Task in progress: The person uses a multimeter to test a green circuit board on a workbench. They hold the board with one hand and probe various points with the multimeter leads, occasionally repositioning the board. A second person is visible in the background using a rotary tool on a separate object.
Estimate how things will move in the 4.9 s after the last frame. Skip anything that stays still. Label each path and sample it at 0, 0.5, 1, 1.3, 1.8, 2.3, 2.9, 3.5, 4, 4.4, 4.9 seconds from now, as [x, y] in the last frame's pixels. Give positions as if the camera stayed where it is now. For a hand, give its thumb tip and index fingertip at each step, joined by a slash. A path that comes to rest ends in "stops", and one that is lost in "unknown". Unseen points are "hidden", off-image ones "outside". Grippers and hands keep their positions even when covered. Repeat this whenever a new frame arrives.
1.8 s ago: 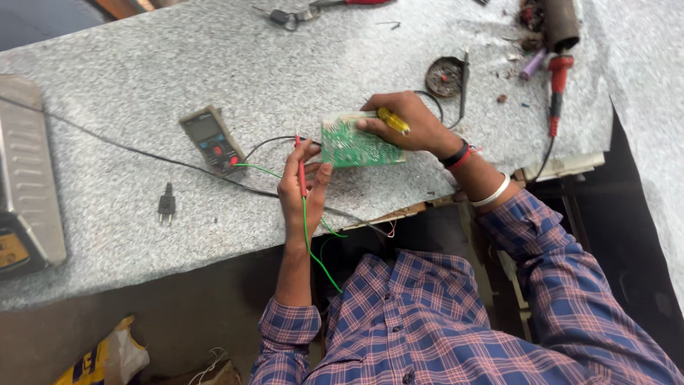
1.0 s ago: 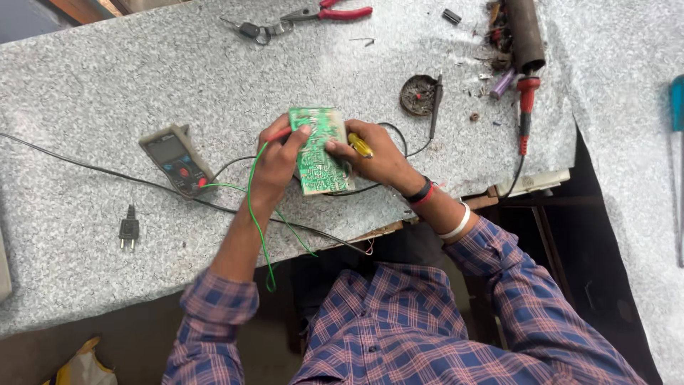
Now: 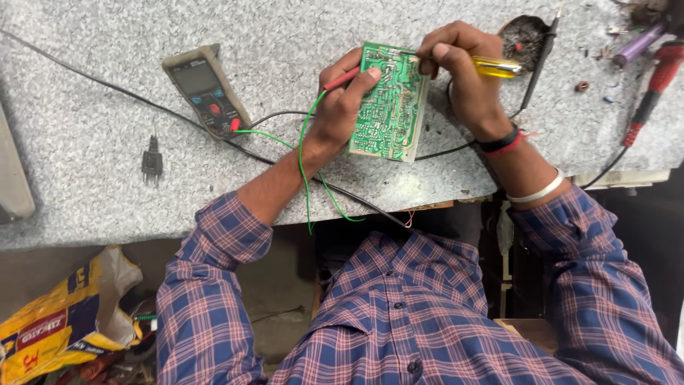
yellow-handled screwdriver: [477, 63] [483, 66] [486, 65] [493, 61] [488, 70] [487, 65] [492, 71] [490, 71] [489, 66] [472, 78] [473, 84]
left hand: [377, 75]/[388, 70] [392, 84]/[396, 66] [396, 87]/[396, 70] [397, 85]/[398, 70] [396, 87]/[397, 74] [396, 88]/[396, 76] [398, 88]/[397, 75] [399, 85]/[399, 74] [398, 86]/[399, 74] [400, 86]/[404, 72] [402, 83]/[399, 76]
right hand: [441, 46]/[427, 55] [446, 53]/[430, 68] [447, 55]/[432, 65] [456, 54]/[439, 65] [451, 66]/[438, 77] [452, 59]/[437, 70] [451, 71]/[437, 81] [453, 62]/[439, 75] [451, 57]/[436, 64] [436, 81]/[437, 72] [443, 89]/[440, 81]

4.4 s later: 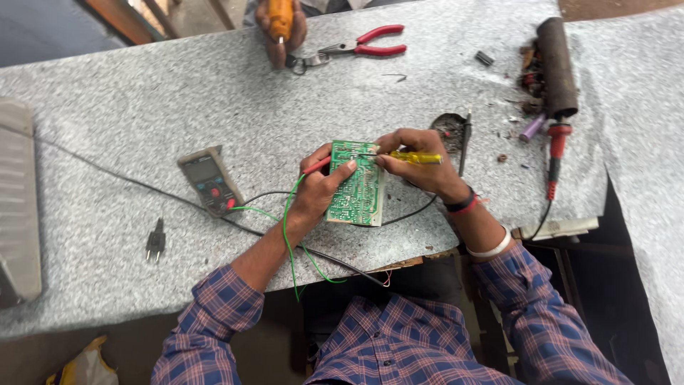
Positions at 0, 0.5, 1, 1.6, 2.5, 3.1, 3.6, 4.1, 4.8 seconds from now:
left hand: [353, 166]/[356, 156] [357, 164]/[355, 160] [358, 167]/[355, 163] [356, 172]/[350, 169] [352, 170]/[343, 169] [353, 165]/[345, 162] stops

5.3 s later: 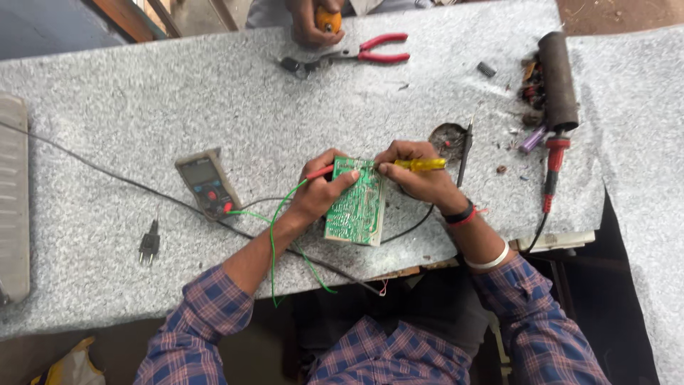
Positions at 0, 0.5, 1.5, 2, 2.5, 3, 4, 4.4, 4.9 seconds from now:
yellow-handled screwdriver: [409, 165] [412, 163] [415, 167] [413, 167] [427, 159] [427, 158] [412, 165] [406, 178] [403, 171]
right hand: [382, 168]/[382, 167] [388, 166]/[386, 165] [387, 172]/[387, 170] [385, 170]/[387, 170] [396, 163]/[395, 168] [395, 166]/[395, 170] [384, 162]/[380, 157] [379, 170]/[376, 164] [376, 162]/[371, 160]

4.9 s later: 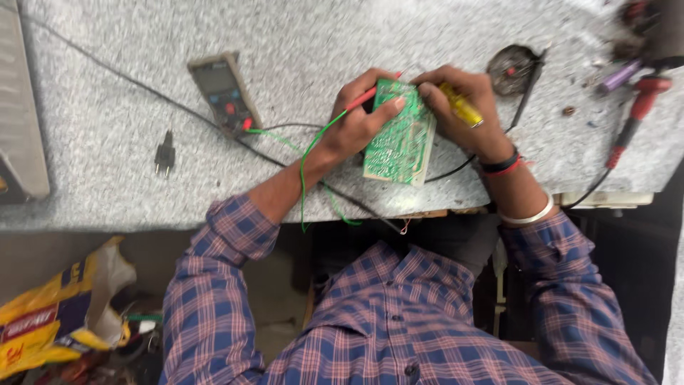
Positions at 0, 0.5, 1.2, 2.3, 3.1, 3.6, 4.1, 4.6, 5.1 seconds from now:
yellow-handled screwdriver: [454, 101] [459, 96] [458, 103] [451, 106] [435, 84] [437, 77] [434, 76] [440, 74] [440, 75]
left hand: [400, 104]/[398, 82] [404, 101]/[403, 81] [407, 98]/[403, 93] [399, 91]/[392, 103] [387, 70]/[389, 89] [388, 64]/[392, 81] [388, 67]/[391, 85] [409, 99]/[398, 97] [406, 99]/[401, 98]
right hand: [423, 87]/[417, 84] [425, 82]/[418, 81] [425, 91]/[419, 86] [418, 95]/[413, 90] [398, 77]/[401, 83] [400, 66]/[407, 79] [398, 66]/[403, 81] [408, 60]/[412, 85] [407, 59]/[408, 85]

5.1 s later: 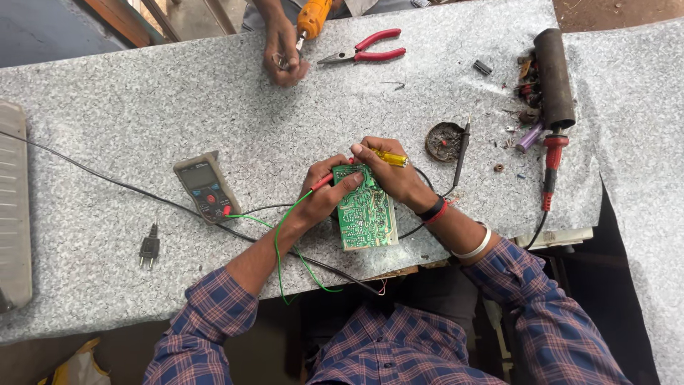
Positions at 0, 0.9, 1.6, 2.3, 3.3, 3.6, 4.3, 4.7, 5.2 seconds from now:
green circuit board: [364, 207] [367, 204] [366, 205] [365, 203] [365, 207] [363, 207] [364, 204] [361, 201] [360, 193]
yellow-handled screwdriver: [385, 157] [386, 155] [385, 156] [418, 145] [383, 158] [383, 154] [390, 151] [460, 128] [387, 150]
left hand: [360, 179]/[357, 178] [361, 177]/[358, 176] [359, 177]/[360, 173] [360, 177]/[357, 176] [357, 174]/[359, 169] [353, 172]/[351, 177] [354, 172]/[352, 176] [350, 169]/[348, 176] [349, 162]/[347, 171]
right hand: [355, 148]/[361, 167] [355, 150]/[359, 163] [354, 150]/[359, 162] [389, 125]/[368, 136] [354, 151]/[350, 154] [357, 150]/[356, 150] [360, 145]/[357, 144] [430, 100]/[418, 105] [358, 157]/[359, 152]

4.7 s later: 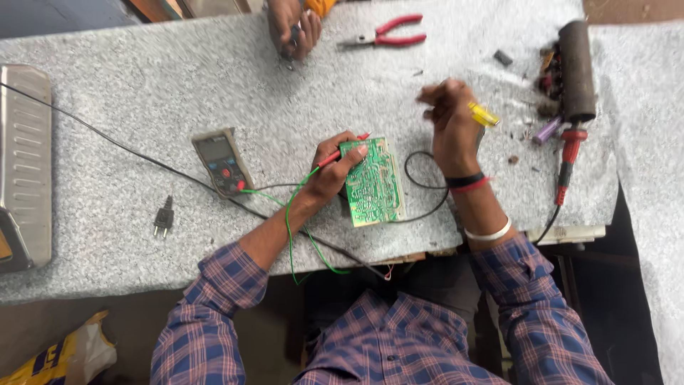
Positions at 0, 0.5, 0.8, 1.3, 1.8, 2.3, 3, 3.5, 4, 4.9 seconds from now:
yellow-handled screwdriver: [477, 112] [401, 131] [401, 128] [404, 127] [411, 128] [414, 126] [419, 124] [410, 130] [415, 128] [408, 130]
red multimeter probe with green wire: [336, 155] [332, 148] [334, 145] [336, 142] [341, 143] [337, 126] [337, 131] [337, 144] [338, 143] [316, 132]
left hand: [363, 149]/[360, 157] [362, 141]/[360, 151] [363, 138]/[363, 148] [363, 138]/[363, 146] [367, 142]/[363, 148] [348, 122]/[362, 112] [343, 126]/[357, 124] [351, 143]/[352, 140] [356, 142]/[356, 141] [331, 125]/[334, 125]
right hand: [448, 82]/[435, 88] [372, 137]/[373, 133] [374, 133]/[371, 127] [379, 133]/[376, 127] [386, 133]/[384, 128] [387, 127]/[384, 123] [392, 123]/[387, 122] [389, 127]/[381, 128] [390, 124]/[382, 125] [383, 119]/[381, 128]

